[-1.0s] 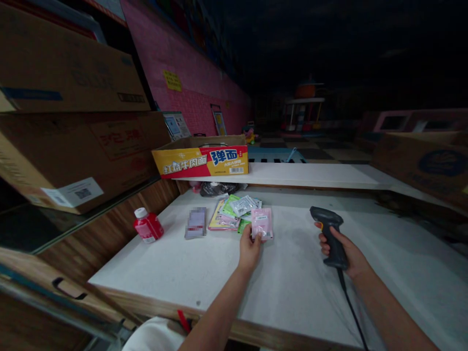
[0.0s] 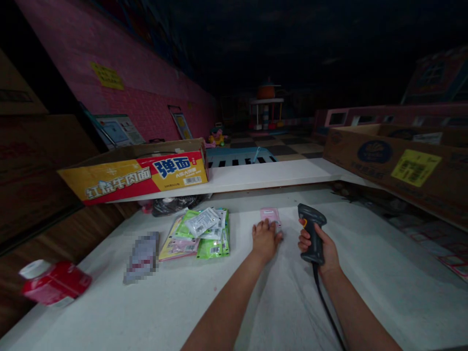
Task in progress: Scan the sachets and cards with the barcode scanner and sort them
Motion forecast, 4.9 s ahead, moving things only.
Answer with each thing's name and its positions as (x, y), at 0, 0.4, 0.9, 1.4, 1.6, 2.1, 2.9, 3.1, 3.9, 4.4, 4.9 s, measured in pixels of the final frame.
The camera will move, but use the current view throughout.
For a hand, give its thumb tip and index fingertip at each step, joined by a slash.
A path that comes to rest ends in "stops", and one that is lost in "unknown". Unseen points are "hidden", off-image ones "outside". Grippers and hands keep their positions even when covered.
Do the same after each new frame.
black barcode scanner: (313, 231) (309, 233) (303, 238) (304, 240) (296, 246) (266, 286) (285, 266) (300, 240) (303, 236) stops
silver-white sachet: (203, 221) (203, 221) (208, 220) (209, 223) (215, 244) (218, 253) (219, 253) (230, 254) (255, 217) (259, 211) (259, 215)
left hand: (281, 234)/(276, 223) (280, 230)/(275, 219) (204, 227)/(193, 223) (203, 232)/(198, 227) (208, 246)/(203, 244) (210, 257)/(207, 254) (212, 257)/(207, 252) (225, 257)/(220, 252) (265, 236)/(265, 226) (277, 229)/(272, 220) (275, 232)/(269, 221)
right hand: (312, 224)/(303, 222) (307, 226)/(297, 225) (300, 232)/(292, 230) (301, 234)/(292, 231) (290, 240)/(284, 236) (255, 308)/(258, 292) (274, 267)/(271, 260) (295, 236)/(288, 234) (300, 229)/(295, 228) (302, 227)/(298, 228) (302, 230)/(299, 231)

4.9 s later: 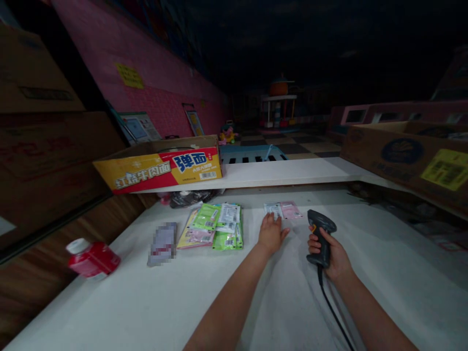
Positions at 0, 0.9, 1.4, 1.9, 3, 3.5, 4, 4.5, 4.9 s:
black barcode scanner: (321, 236) (320, 237) (307, 248) (278, 287) (323, 241) (324, 239) (324, 238) (319, 240) (317, 248)
silver-white sachet: (230, 214) (232, 211) (237, 245) (233, 246) (262, 227) (287, 205) stops
left hand: (287, 228)/(281, 218) (230, 215)/(224, 212) (228, 245)/(226, 245) (223, 247)/(221, 246) (255, 230)/(253, 227) (286, 209)/(286, 205) (295, 223)/(293, 214) (280, 224)/(276, 214) (210, 222)/(203, 211)
right hand: (317, 228)/(312, 228) (315, 231)/(312, 230) (297, 241)/(294, 240) (269, 307)/(272, 297) (320, 235)/(316, 236) (322, 229)/(316, 231) (321, 228)/(315, 231) (316, 232)/(309, 233) (313, 241)/(304, 241)

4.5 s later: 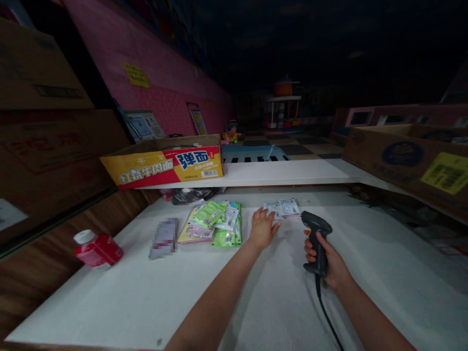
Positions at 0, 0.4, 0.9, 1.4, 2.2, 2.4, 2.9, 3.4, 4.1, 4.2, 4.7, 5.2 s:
black barcode scanner: (317, 240) (313, 248) (313, 249) (292, 262) (285, 268) (308, 252) (319, 243) (317, 241) (318, 243) (319, 245) stops
green sachet: (209, 214) (209, 213) (215, 215) (222, 237) (225, 237) (227, 237) (259, 216) (270, 208) stops
left hand: (279, 224)/(275, 213) (211, 219)/(203, 208) (206, 221)/(206, 219) (221, 249)/(217, 251) (222, 246)/(218, 249) (223, 246)/(220, 248) (256, 219)/(251, 224) (266, 213)/(265, 210) (259, 221)/(259, 212) (245, 220)/(246, 211) (203, 222)/(192, 222) (202, 222)/(193, 218)
right hand: (314, 232)/(307, 233) (310, 240)/(301, 241) (309, 241)/(301, 243) (284, 260)/(282, 257) (275, 267)/(274, 265) (299, 246)/(294, 245) (315, 235)/(309, 237) (314, 232)/(307, 234) (314, 236)/(307, 236) (314, 237)/(307, 237) (315, 240)/(308, 240) (315, 240)/(309, 240)

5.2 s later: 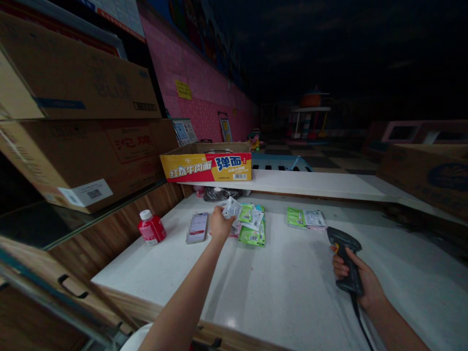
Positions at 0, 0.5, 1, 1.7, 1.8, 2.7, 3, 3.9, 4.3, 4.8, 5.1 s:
black barcode scanner: (347, 257) (343, 260) (307, 260) (334, 256) (342, 256) (346, 249) (346, 249) (346, 253) (347, 254) (345, 257) (330, 260)
silver-white sachet: (231, 208) (254, 239) (256, 241) (258, 241) (260, 243) (313, 211) (312, 214) stops
green sachet: (246, 214) (246, 214) (246, 214) (246, 214) (246, 214) (246, 214) (246, 214) (246, 214) (243, 210) (253, 221) (247, 229)
left hand: (233, 216)/(225, 211) (254, 240)/(247, 237) (255, 243)/(250, 238) (253, 238)/(251, 236) (255, 239)/(253, 239) (314, 213)/(309, 212) (307, 219)/(306, 216) (282, 218)/(282, 213) (246, 214)/(233, 212) (245, 225)/(242, 227) (242, 236)/(238, 241)
right hand: (342, 250)/(335, 249) (337, 251)/(330, 251) (298, 262)/(298, 262) (328, 247)/(321, 251) (338, 246)/(330, 249) (345, 239)/(338, 242) (345, 238)/(338, 242) (343, 243)/(335, 244) (343, 246)/(336, 247) (339, 249)/(333, 250) (321, 252)/(316, 252)

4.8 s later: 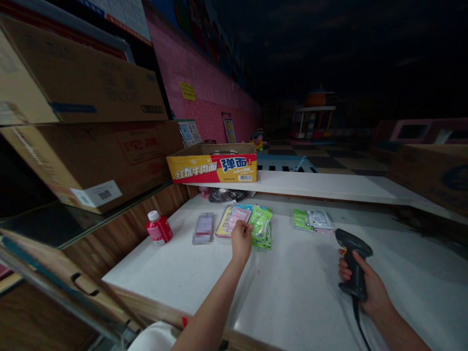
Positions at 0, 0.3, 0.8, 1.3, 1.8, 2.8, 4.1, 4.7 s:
black barcode scanner: (355, 260) (340, 263) (308, 273) (331, 264) (352, 256) (349, 254) (351, 257) (346, 262)
green sachet: (259, 222) (254, 230) (256, 231) (255, 230) (286, 224) (302, 213) stops
silver-white sachet: (259, 218) (259, 218) (259, 218) (259, 218) (259, 218) (259, 218) (267, 220) (268, 236)
left hand: (251, 226)/(248, 228) (248, 237)/(244, 242) (248, 237)/(244, 241) (249, 235)/(245, 241) (278, 222)/(274, 225) (296, 221)/(297, 216) (267, 223)/(257, 213) (266, 235)/(261, 232)
right hand: (348, 252)/(342, 252) (330, 255)/(324, 255) (298, 273)/(297, 275) (323, 256)/(316, 258) (347, 246)/(338, 248) (344, 243)/(336, 246) (346, 246)/(339, 248) (339, 252)/(332, 253)

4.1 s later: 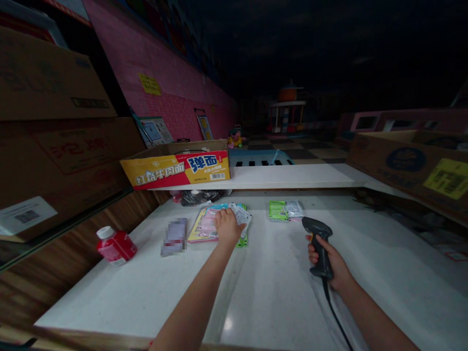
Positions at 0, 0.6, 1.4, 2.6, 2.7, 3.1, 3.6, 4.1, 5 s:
black barcode scanner: (320, 245) (315, 251) (295, 274) (299, 263) (310, 258) (329, 247) stops
silver-white sachet: (243, 219) (244, 237) (246, 237) (245, 240) (245, 240) (257, 235) (290, 205) (292, 208) (293, 208)
left hand: (242, 223)/(232, 214) (240, 237)/(237, 234) (239, 240)/(238, 234) (240, 239)/(239, 234) (241, 239)/(239, 234) (253, 235)/(246, 238) (288, 209)/(283, 204) (290, 219)/(286, 210) (274, 224)/(277, 216)
right hand: (314, 235)/(310, 238) (308, 242)/(303, 244) (289, 289)/(289, 280) (292, 269)/(290, 264) (303, 256)/(298, 256) (326, 239)/(320, 238) (324, 236)/(317, 237) stops

